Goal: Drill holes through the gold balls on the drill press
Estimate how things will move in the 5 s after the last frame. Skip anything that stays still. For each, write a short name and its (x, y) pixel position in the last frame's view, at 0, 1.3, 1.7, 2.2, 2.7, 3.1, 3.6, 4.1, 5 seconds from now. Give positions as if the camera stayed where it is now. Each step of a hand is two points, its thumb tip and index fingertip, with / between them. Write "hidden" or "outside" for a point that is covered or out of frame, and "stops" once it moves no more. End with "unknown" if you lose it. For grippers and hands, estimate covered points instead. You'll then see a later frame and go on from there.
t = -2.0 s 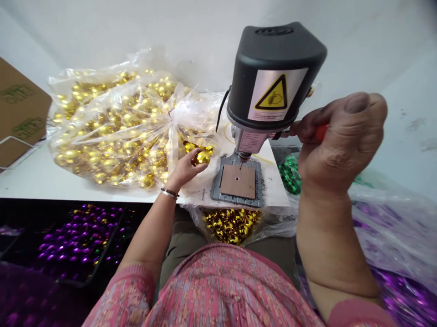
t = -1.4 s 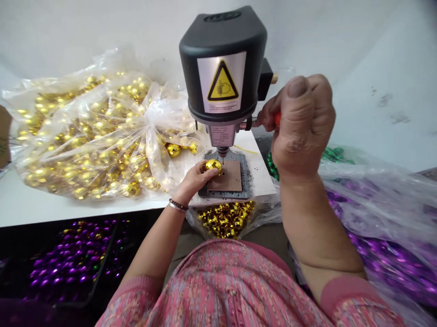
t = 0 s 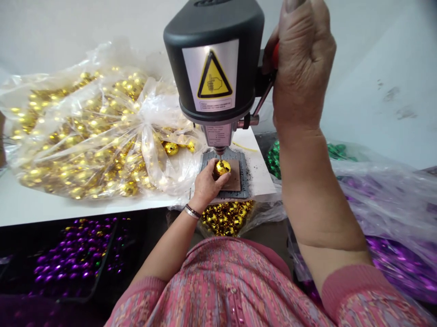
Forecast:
drill press lever with red handle: (274, 56) (259, 163) (261, 165) (276, 125) (278, 116) (276, 118) (274, 125) (274, 124) (270, 67)
gold ball: (222, 169) (223, 169) (223, 169) (222, 170) (216, 213) hidden hidden hidden hidden
gold ball: (171, 148) (171, 148) (171, 148) (171, 148) (171, 148) (178, 153) (188, 159) (204, 172) (216, 169)
left hand: (228, 173)/(220, 161) (229, 176)/(222, 160) (229, 176)/(223, 163) (227, 179)/(223, 165) (202, 179)/(202, 165) (174, 151)/(174, 140) (191, 166)/(191, 150) (206, 181)/(202, 164) (219, 174)/(213, 162)
right hand: outside/(274, 40) (275, 156)/(259, 163) (275, 162)/(261, 167) (316, 87)/(269, 126) (315, 63)/(275, 103) (306, 75)/(275, 108) (303, 89)/(275, 113) (303, 83)/(275, 112) outside/(285, 44)

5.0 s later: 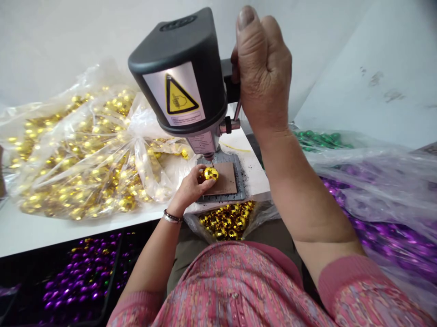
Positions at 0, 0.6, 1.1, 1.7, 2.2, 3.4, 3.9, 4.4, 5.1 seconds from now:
drill press lever with red handle: (238, 77) (238, 76) (246, 143) (237, 153) (242, 166) (250, 124) (247, 132) (248, 134) (239, 67)
gold ball: (210, 174) (217, 173) (215, 173) (215, 173) (214, 174) (210, 185) hidden hidden hidden
left hand: (214, 180)/(207, 168) (221, 180)/(216, 163) (222, 181)/(217, 163) (222, 181)/(219, 164) (221, 180)/(220, 170) (216, 196)/(217, 174) (185, 159)/(185, 154) unknown
right hand: outside/(247, 56) (242, 5)/(249, 57) (243, 114)/(250, 136) (246, 154)/(240, 162) (258, 164)/(242, 166) (274, 80)/(247, 117) (263, 98)/(247, 119) (267, 102)/(244, 124) outside/(239, 58)

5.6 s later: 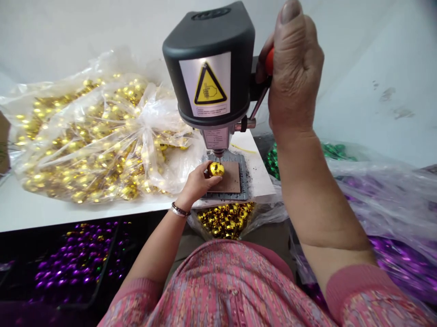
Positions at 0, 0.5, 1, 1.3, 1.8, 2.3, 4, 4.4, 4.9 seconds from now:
drill press lever with red handle: (270, 64) (270, 73) (264, 153) (259, 162) (252, 149) (272, 135) (270, 127) (268, 134) (268, 137)
left hand: (220, 177)/(216, 163) (224, 180)/(221, 161) (225, 181)/(224, 165) (225, 181)/(224, 166) (226, 181)/(225, 164) (225, 183)/(223, 164) (118, 154)/(111, 147) (174, 148)/(180, 141) (188, 173)/(187, 158)
right hand: outside/(269, 55) (293, 7)/(274, 64) (274, 131)/(264, 149) (273, 148)/(258, 162) (270, 167)/(255, 170) (310, 109)/(263, 135) (297, 94)/(271, 116) (295, 104)/(268, 123) (293, 110)/(267, 124)

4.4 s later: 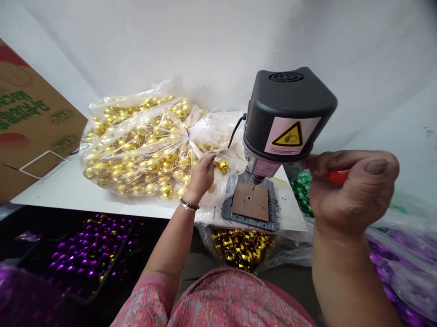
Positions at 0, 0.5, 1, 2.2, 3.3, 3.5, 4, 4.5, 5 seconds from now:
drill press lever with red handle: (337, 177) (336, 179) (339, 177) (344, 179) (327, 193) (320, 195) (306, 186) (301, 173) (337, 173)
gold ball: hidden (218, 183) (252, 193) (267, 195) (266, 197) (266, 197) (260, 196) (256, 198) (256, 205)
left hand: (210, 163)/(216, 157) (217, 188)/(217, 174) (238, 193)/(233, 177) (254, 196)/(249, 186) (256, 201)/(253, 186) (256, 201)/(254, 186) (257, 202)/(254, 187) (256, 202)/(254, 189) (251, 210)/(253, 189)
right hand: (380, 160)/(334, 166) (373, 163)/(333, 167) (378, 162)/(335, 167) (380, 163)/(339, 171) (344, 180)/(324, 187) (336, 187)/(318, 194) (332, 200)/(310, 201) (321, 208)/(303, 209) (389, 148)/(335, 161)

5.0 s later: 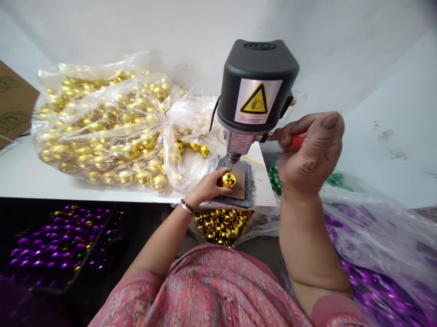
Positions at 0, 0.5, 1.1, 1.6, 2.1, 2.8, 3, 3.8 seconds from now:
drill press lever with red handle: (296, 142) (295, 146) (294, 146) (293, 146) (303, 89) (303, 113) (295, 144) (277, 171)
gold ball: (229, 180) (228, 213) hidden hidden hidden hidden hidden hidden
gold ball: (204, 151) (204, 151) (203, 153) (213, 170) (222, 171) (230, 175) stops
left hand: (229, 190)/(232, 171) (200, 158)/(203, 153) (207, 152)/(205, 148) (215, 168)/(215, 160) (227, 175)/(221, 164) (231, 184)/(229, 165) stops
right hand: (334, 114)/(295, 132) (324, 125)/(294, 139) (318, 130)/(293, 139) (320, 124)/(294, 136) (361, 25)/(299, 85) (328, 78)/(306, 107) (310, 119)/(295, 138) (296, 168)/(277, 171)

